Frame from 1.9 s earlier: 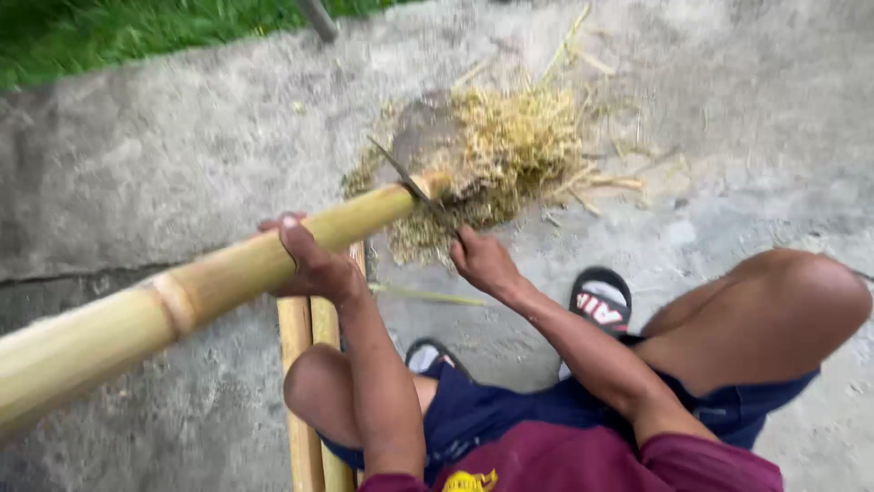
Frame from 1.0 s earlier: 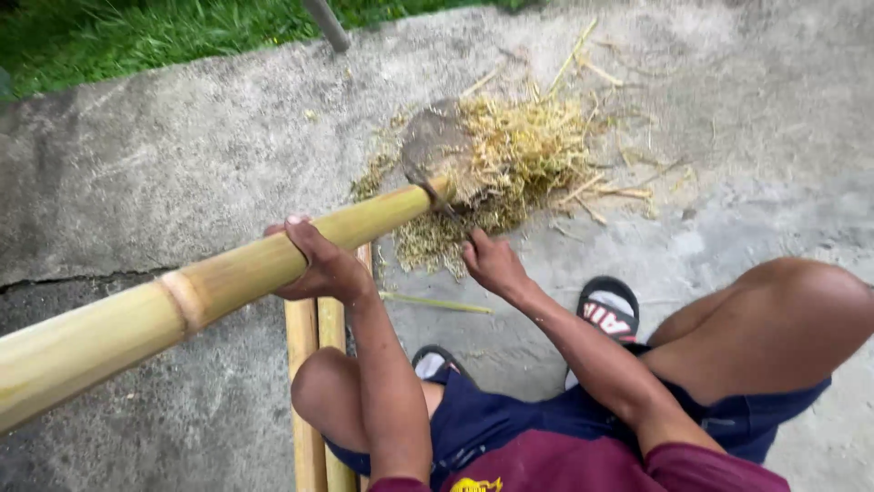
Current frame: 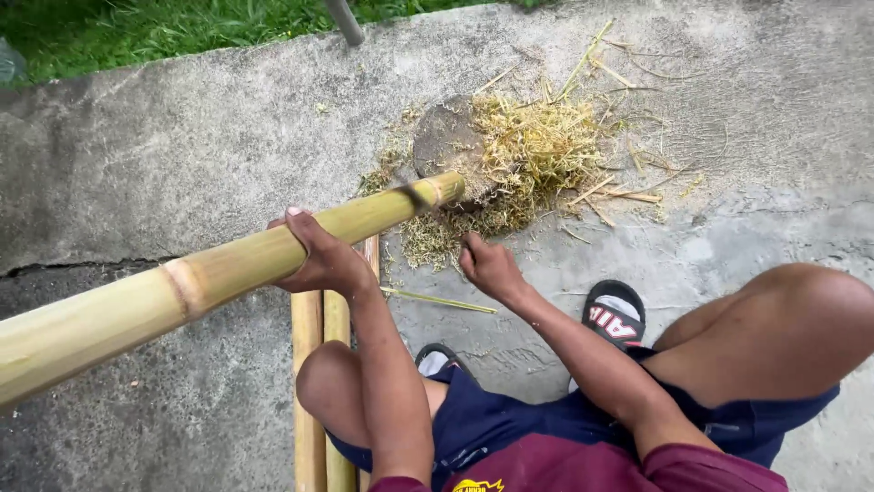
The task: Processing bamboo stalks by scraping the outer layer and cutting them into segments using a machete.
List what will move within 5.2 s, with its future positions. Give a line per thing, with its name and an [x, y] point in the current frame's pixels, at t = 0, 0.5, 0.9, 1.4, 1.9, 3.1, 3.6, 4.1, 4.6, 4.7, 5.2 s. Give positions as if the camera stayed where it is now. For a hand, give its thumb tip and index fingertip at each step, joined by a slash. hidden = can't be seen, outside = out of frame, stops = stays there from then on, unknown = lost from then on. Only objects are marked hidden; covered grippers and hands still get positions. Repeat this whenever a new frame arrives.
long thick bamboo pole: [243, 264] [235, 251] [235, 257] [235, 227] [235, 244] [249, 262] [240, 270] [246, 258] [245, 268] [249, 263] [248, 245]
machete: [429, 209] [446, 187] [426, 205] [428, 176] [477, 185] [445, 204] [455, 211] [429, 202] [460, 214] [437, 218] [475, 194]
left hand: [288, 206]/[281, 216] [282, 204]/[262, 227] [285, 208]/[249, 233] [282, 228]/[249, 240] [277, 226]/[233, 234] [309, 230]/[266, 227] [298, 231]/[260, 225] [287, 215]/[284, 223] [289, 212]/[283, 213] [286, 214]/[281, 219] [286, 222]/[289, 221]
right hand: [465, 244]/[466, 236] [482, 233]/[481, 239] [462, 244]/[466, 238] [467, 231]/[473, 226] [491, 229]/[495, 233] [475, 250]/[488, 246] [483, 245]/[496, 241] [466, 255]/[477, 244] [483, 244]/[490, 247] [469, 246]/[481, 246] [494, 236]/[507, 231]

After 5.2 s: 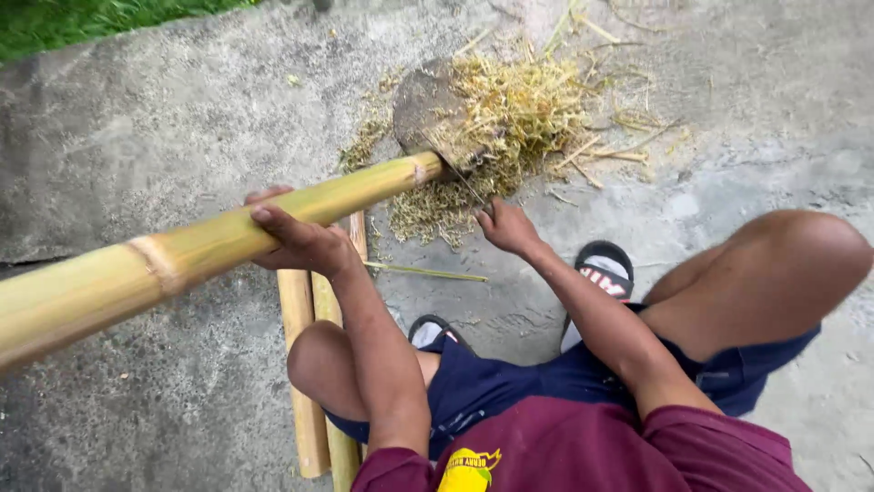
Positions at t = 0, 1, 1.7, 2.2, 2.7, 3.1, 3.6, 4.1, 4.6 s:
long thick bamboo pole: [223, 241] [226, 238] [239, 242] [237, 230] [238, 236] [244, 236] [254, 248] [249, 232] [250, 241]
machete: [459, 178] [418, 173] [433, 183] [463, 171] [430, 173] [419, 176] [453, 183] [430, 168] [419, 182]
left hand: [261, 214]/[266, 214] [275, 205]/[243, 200] [292, 200]/[255, 192] [286, 200]/[250, 191] [284, 198]/[248, 197] [295, 192]/[243, 193] [303, 200]/[262, 197] [296, 191]/[258, 192] [297, 191]/[255, 197]
right hand: [480, 220]/[493, 214] [459, 223]/[473, 221] [462, 217]/[478, 219] [477, 206]/[482, 210] [456, 221]/[473, 220] [456, 213]/[476, 214] [473, 214]/[492, 215] [459, 217]/[472, 217] [456, 216]/[471, 212]

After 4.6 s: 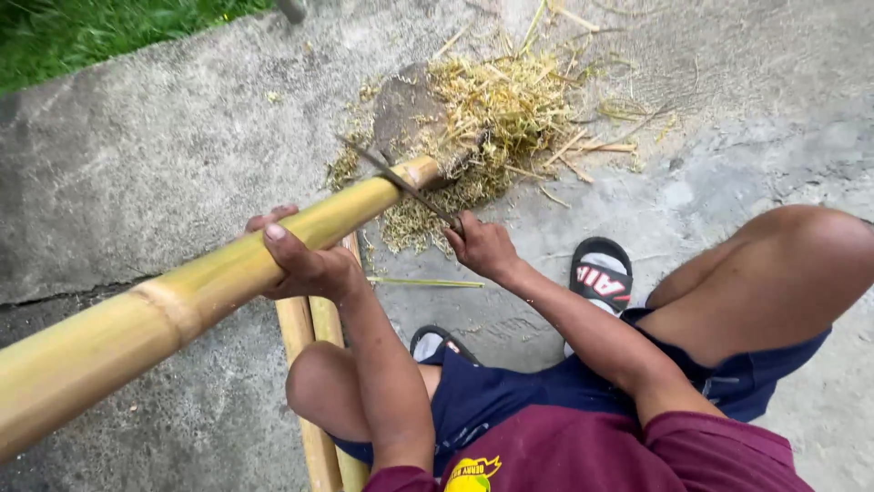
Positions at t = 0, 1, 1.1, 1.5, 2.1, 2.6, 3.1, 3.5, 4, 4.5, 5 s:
long thick bamboo pole: [225, 277] [242, 254] [238, 261] [247, 266] [218, 271] [215, 270] [236, 249] [235, 263] [230, 260] [226, 261] [233, 260]
machete: [407, 189] [418, 167] [418, 171] [416, 165] [435, 177] [428, 168] [421, 166] [438, 178] [417, 150] [406, 160] [415, 148]
left hand: [269, 222]/[228, 229] [302, 204]/[254, 207] [290, 203]/[260, 206] [308, 201]/[242, 212] [269, 217]/[250, 217] [251, 211]/[250, 212] [281, 199]/[260, 209] [290, 201]/[265, 195] [289, 206]/[268, 206] [288, 218]/[259, 213] [299, 224]/[262, 212]
right hand: [447, 221]/[463, 215] [448, 212]/[463, 214] [449, 209]/[465, 208] [449, 204]/[465, 207] [456, 205]/[469, 207] [451, 203]/[464, 212] [448, 208]/[464, 207] [457, 207]/[470, 212] [446, 197]/[458, 199] stops

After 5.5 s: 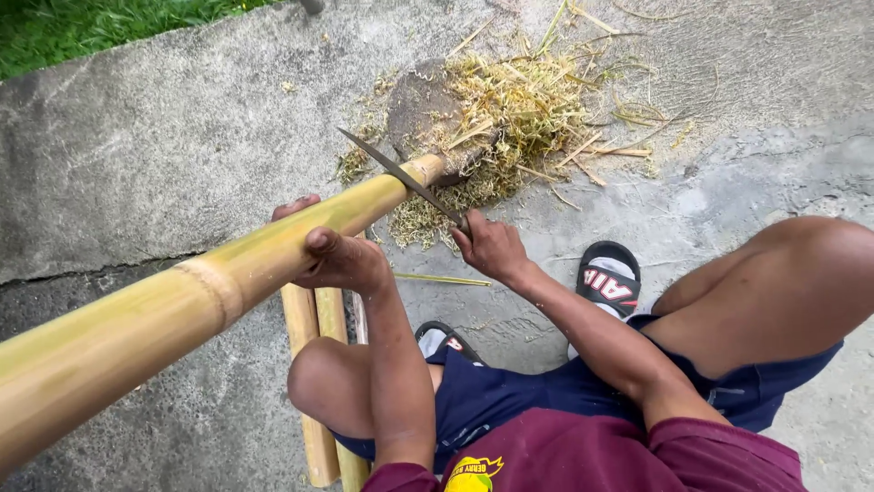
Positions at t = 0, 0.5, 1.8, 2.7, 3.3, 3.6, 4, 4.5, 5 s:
long thick bamboo pole: [253, 267] [255, 274] [254, 269] [247, 267] [253, 286] [246, 275] [244, 265] [251, 262] [238, 261]
machete: [414, 184] [431, 177] [439, 194] [448, 181] [454, 196] [437, 182] [449, 174] [448, 181] [464, 177]
left hand: [315, 237]/[253, 233] [318, 249]/[282, 227] [309, 236]/[284, 224] [308, 232]/[255, 226] [317, 250]/[273, 224] [323, 254]/[277, 225] [321, 257]/[276, 223] [331, 261]/[289, 220] [310, 244]/[269, 219]
right hand: [457, 231]/[474, 228] [466, 224]/[478, 226] [464, 224]/[479, 230] [467, 221]/[478, 224] [475, 226]/[486, 238] [469, 225]/[481, 232] [469, 221]/[481, 225] [470, 225]/[486, 228] [479, 219]/[495, 229]

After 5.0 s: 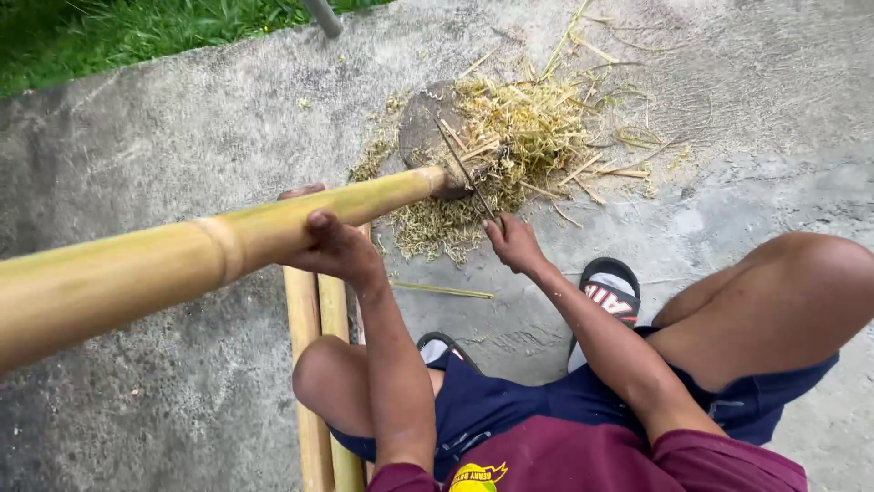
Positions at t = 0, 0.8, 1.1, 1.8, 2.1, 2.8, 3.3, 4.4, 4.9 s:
long thick bamboo pole: [259, 236] [271, 253] [262, 257] [269, 257] [272, 269] [262, 251] [266, 259] [259, 265] [264, 274]
machete: [470, 179] [441, 167] [454, 175] [476, 184] [472, 187] [449, 167] [451, 185] [467, 178] [444, 175]
left hand: [330, 224]/[289, 200] [344, 211]/[296, 203] [326, 215]/[285, 207] [331, 223]/[288, 214] [333, 223]/[290, 212] [323, 215]/[283, 207] [332, 213]/[289, 204] [314, 218]/[276, 219] [331, 222]/[287, 221]
right hand: [483, 220]/[498, 231] [472, 216]/[485, 223] [478, 211]/[491, 221] [496, 213]/[501, 233] [489, 207]/[500, 219] [478, 212]/[487, 218] [481, 217]/[488, 226] [490, 225]/[495, 217] [472, 220]/[476, 223]

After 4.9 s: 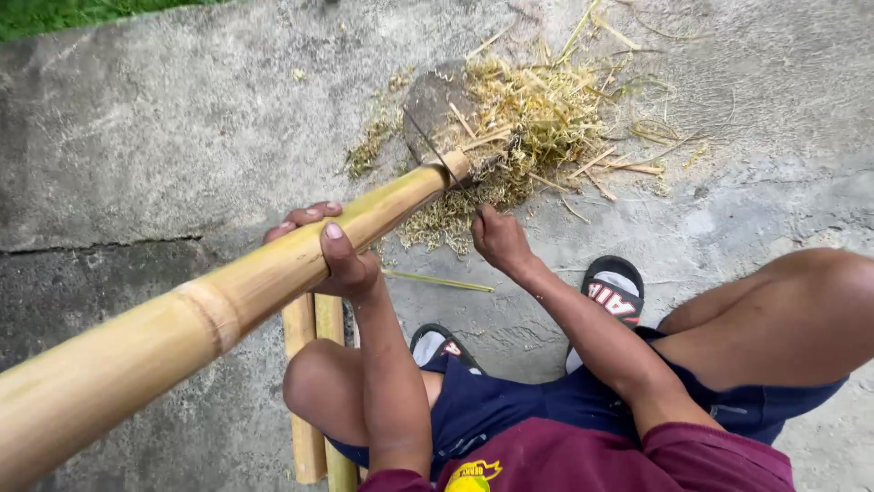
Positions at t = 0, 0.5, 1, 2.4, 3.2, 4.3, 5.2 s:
machete: [448, 169] [467, 172] [446, 162] [471, 167] [446, 172] [443, 167] [450, 167]
right hand: [475, 218]/[479, 221] [488, 211]/[494, 214] [477, 215]/[484, 214] [489, 214]/[495, 212] [476, 214]/[483, 215] stops

